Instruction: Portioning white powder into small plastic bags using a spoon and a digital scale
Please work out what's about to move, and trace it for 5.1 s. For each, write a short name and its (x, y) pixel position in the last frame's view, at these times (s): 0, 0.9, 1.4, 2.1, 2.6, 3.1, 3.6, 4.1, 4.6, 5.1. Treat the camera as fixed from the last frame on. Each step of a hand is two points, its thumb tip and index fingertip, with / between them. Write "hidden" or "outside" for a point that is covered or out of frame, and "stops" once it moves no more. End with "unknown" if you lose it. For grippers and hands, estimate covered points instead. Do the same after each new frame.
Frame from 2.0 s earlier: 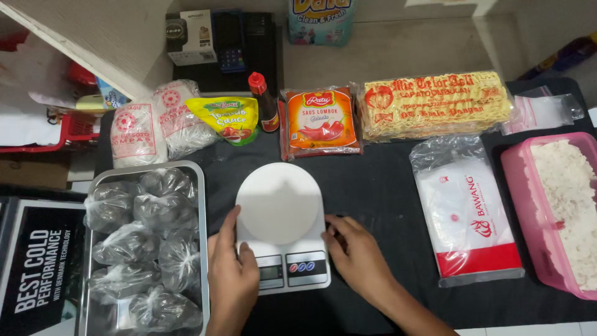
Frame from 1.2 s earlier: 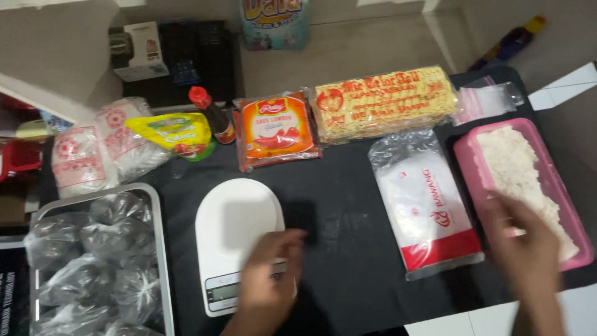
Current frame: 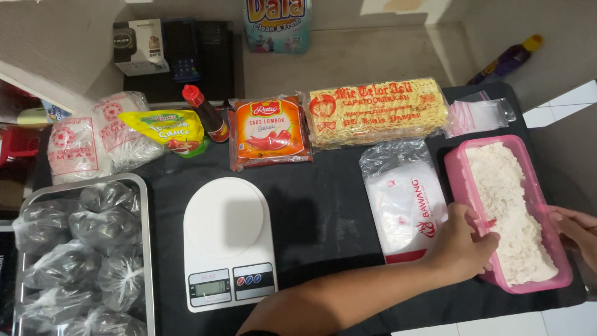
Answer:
pink rectangular tub of white powder: (508, 213) (421, 242) (327, 238) (305, 239) (304, 239) (305, 240) stops
left hand: (494, 234)/(475, 223) (391, 269)/(380, 251) (299, 262)/(296, 249) (276, 262)/(276, 249) (269, 259)/(275, 247) (273, 261)/(278, 241) (275, 260)/(277, 241) (275, 262)/(275, 240) (217, 237)/(220, 217) (234, 266)/(201, 212)
right hand: (552, 217)/(540, 209) (477, 251)/(464, 242) (376, 239)/(371, 233) (352, 243)/(345, 236) (348, 242)/(341, 236) (348, 252)/(340, 231) (406, 221)/(416, 204) (508, 145)/(489, 123) (411, 181)/(402, 173) (350, 245)/(343, 225)

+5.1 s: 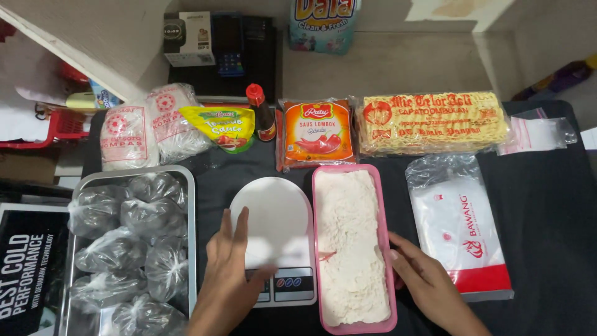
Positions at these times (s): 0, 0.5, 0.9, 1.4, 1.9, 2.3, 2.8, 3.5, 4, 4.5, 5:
stack of small clear zip bags: (534, 133) (534, 133) (534, 133) (534, 133) (534, 133) (534, 133) (530, 146) (542, 187) (469, 223) (462, 213) (462, 213)
left hand: (273, 266)/(244, 210) (264, 257)/(244, 206) (281, 258)/(265, 220) (312, 273)/(313, 249) (315, 275)/(316, 252) (312, 273)/(313, 248) (312, 272)/(312, 250) (313, 273)/(315, 252) stops
right hand: (392, 256)/(382, 234) (394, 258)/(386, 234) (395, 257)/(384, 236) (474, 231)/(489, 210) (499, 227)/(495, 215) (536, 141)/(523, 103) (515, 149)/(528, 134) (531, 184)/(526, 174) (470, 222)/(472, 218) (475, 216)/(497, 189) (442, 220)/(483, 176)

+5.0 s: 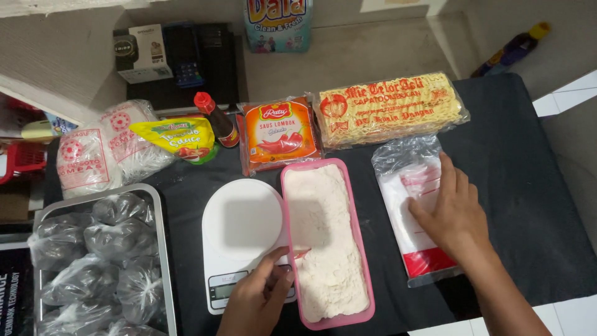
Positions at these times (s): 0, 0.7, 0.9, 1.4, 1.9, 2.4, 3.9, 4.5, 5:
stack of small clear zip bags: (424, 189) (427, 190) (424, 191) (391, 200) (386, 205) (379, 199) (379, 191) (377, 190) (381, 186)
white and red Bawang plastic bag pack: (420, 212) (420, 212) (420, 212) (386, 218) (382, 222) stops
right hand: (411, 203)/(443, 156) (401, 211)/(448, 168) (391, 219)/(441, 166) (361, 229)/(407, 177) (417, 220)/(427, 195) (362, 217)/(401, 187) (372, 211)/(408, 168) (370, 200)/(405, 167) (374, 214)/(418, 175)

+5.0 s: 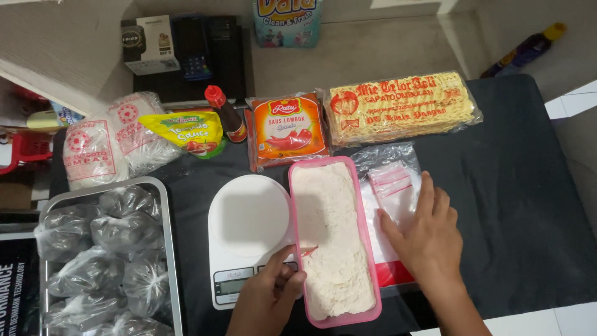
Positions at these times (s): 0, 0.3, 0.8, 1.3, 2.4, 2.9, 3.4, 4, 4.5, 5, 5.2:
single small clear zip bag: hidden (405, 205) (402, 209) (399, 213) (336, 201) (344, 204) (354, 195) (348, 215) (344, 201) stops
left hand: (299, 274)/(300, 249) (299, 275)/(300, 252) (300, 275)/(297, 249) (288, 271)/(284, 244) (322, 206)/(321, 217) (327, 209)/(322, 215) (331, 187)/(326, 194) (342, 202)/(324, 218) (327, 195)/(328, 199) stops
right hand: (382, 214)/(428, 176) (417, 217)/(435, 193) (404, 220)/(429, 224) (417, 212)/(414, 210) (353, 204)/(351, 201) (357, 196)/(351, 192) (333, 220)/(346, 150) (327, 219)/(334, 165) (346, 213)/(340, 158) (352, 194)/(351, 189) (359, 193)/(349, 193)

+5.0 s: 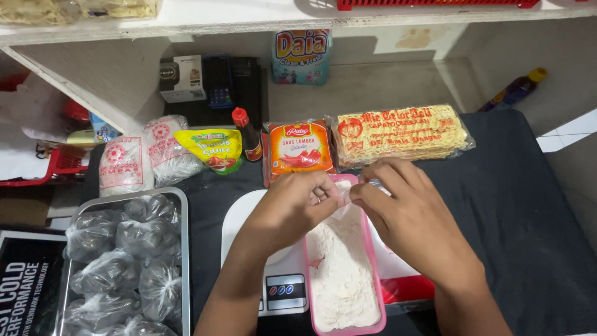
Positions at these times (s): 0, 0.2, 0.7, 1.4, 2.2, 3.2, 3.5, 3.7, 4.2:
single small clear zip bag: (346, 208) (346, 210) (340, 217) (341, 209) (349, 211) (360, 209) (365, 212) stops
small red plastic spoon: (316, 262) (316, 262) (316, 262) (316, 262) hidden (322, 259) (322, 260) (342, 264) (330, 243)
left hand: (335, 205)/(336, 206) (335, 204)/(336, 209) (328, 199)/(327, 203) (324, 205)/(350, 199) (324, 222)/(340, 224) (320, 278)/(318, 267) (318, 272)/(312, 276) (335, 276)/(342, 266) (319, 265)/(334, 240)
right hand: (356, 201)/(356, 197) (362, 201)/(354, 201) (377, 209)/(352, 208) (348, 209)/(338, 169) (345, 228)/(333, 193) (358, 222)/(356, 189) (365, 222)/(359, 192) stops

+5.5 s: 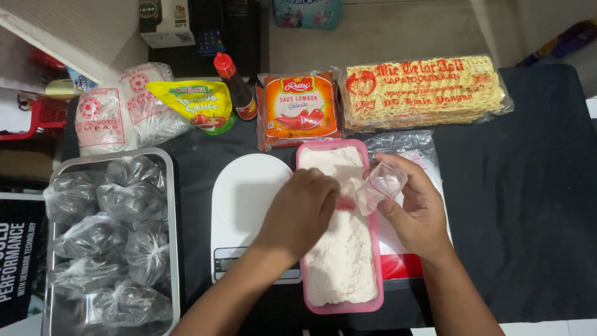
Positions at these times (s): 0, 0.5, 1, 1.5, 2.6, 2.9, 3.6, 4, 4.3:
single small clear zip bag: (381, 187) (388, 185) (386, 185) (368, 194) (345, 201) (348, 205) (355, 213) (359, 220) (372, 208)
small red plastic spoon: (343, 203) (316, 170) (331, 241) (322, 239) (315, 219) (310, 220) (331, 217) (348, 215) (341, 223)
left hand: (335, 193)/(336, 196) (308, 177)/(306, 181) (315, 262)/(323, 261) (316, 240)/(312, 242) (296, 212)/(295, 213) (289, 212)/(289, 214) (342, 215)/(350, 210) (340, 225)/(348, 220) (301, 231)/(308, 230)
right hand: (382, 202)/(381, 156) (389, 207)/(390, 155) (385, 205)/(385, 157) (358, 211)/(362, 171) (340, 229)/(349, 176) (342, 231)/(348, 188) (341, 237)/(344, 193) (348, 238)/(345, 196) (373, 230)/(364, 182)

